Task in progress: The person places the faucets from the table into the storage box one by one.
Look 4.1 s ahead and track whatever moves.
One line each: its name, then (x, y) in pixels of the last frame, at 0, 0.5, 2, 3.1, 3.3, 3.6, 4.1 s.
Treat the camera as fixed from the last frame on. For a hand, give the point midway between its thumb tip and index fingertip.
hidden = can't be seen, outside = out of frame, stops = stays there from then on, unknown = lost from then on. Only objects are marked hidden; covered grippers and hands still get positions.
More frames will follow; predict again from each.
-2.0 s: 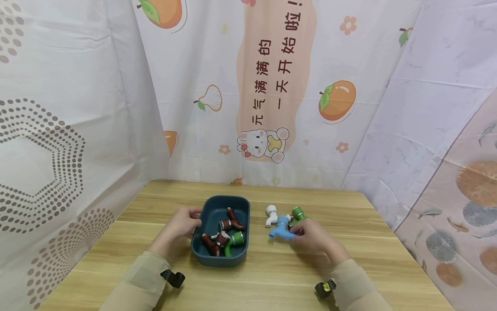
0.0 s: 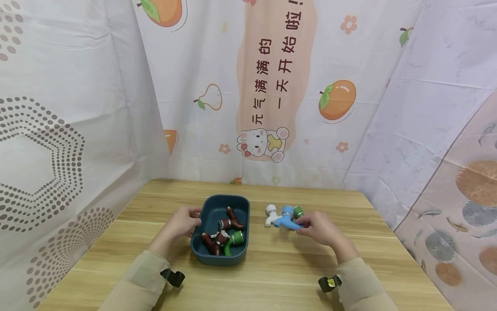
blue plastic faucet: (287, 219) (279, 217) (257, 203) (244, 199) (242, 198) (239, 197) (231, 201)
right hand: (295, 231) (288, 228) (265, 214) (252, 207) (250, 207) (246, 206) (239, 208)

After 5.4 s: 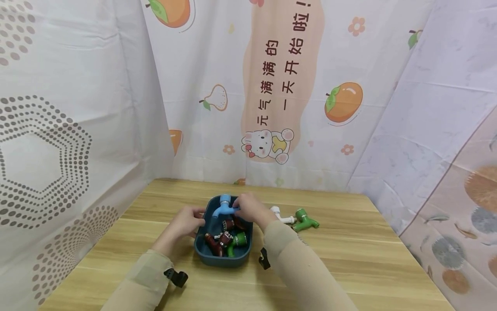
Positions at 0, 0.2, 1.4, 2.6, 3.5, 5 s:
right hand: (231, 213) (231, 213) (231, 208) (248, 201) (264, 200) (283, 203)

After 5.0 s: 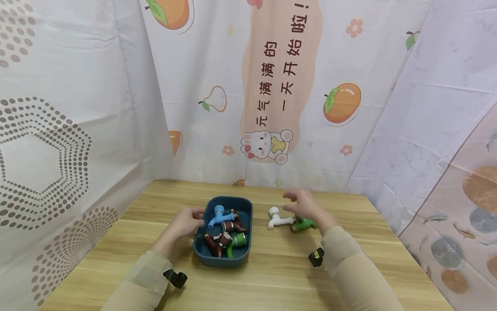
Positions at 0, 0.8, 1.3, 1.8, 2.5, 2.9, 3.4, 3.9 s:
right hand: (282, 203) (284, 212) (282, 217) (281, 219) (281, 222) (281, 224) (285, 227) (285, 227)

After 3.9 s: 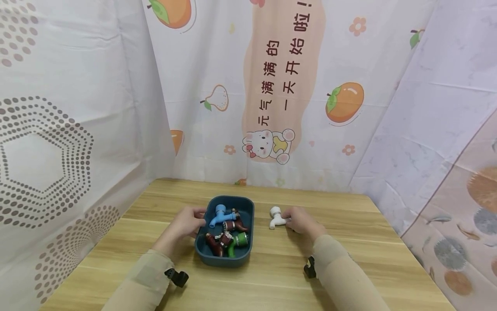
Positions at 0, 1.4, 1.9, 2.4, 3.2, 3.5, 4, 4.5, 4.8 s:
white plastic faucet: (277, 218) (277, 213) (276, 207) (278, 203) (280, 201) (280, 200) (278, 199) (272, 201) (268, 201)
right hand: (286, 227) (282, 219) (282, 214) (284, 210) (286, 207) (287, 207) (284, 207) (278, 208) (273, 208)

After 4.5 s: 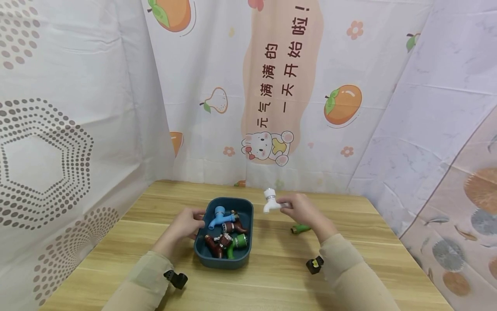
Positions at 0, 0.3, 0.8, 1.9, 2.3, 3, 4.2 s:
white plastic faucet: (271, 202) (267, 202) (260, 203) (242, 206) (236, 208) (227, 213) (219, 231)
right hand: (277, 209) (272, 209) (264, 209) (247, 211) (241, 213) (232, 217) (226, 222)

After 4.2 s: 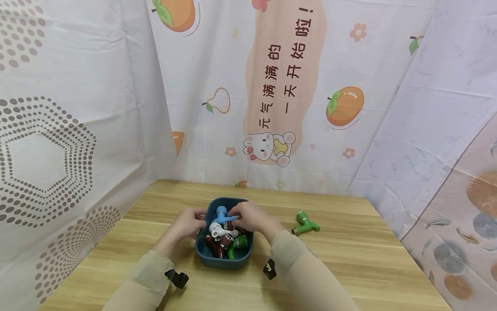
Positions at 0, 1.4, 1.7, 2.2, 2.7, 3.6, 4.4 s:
right hand: (228, 222) (232, 217) (235, 213) (243, 210) (253, 207) (276, 202) (293, 204)

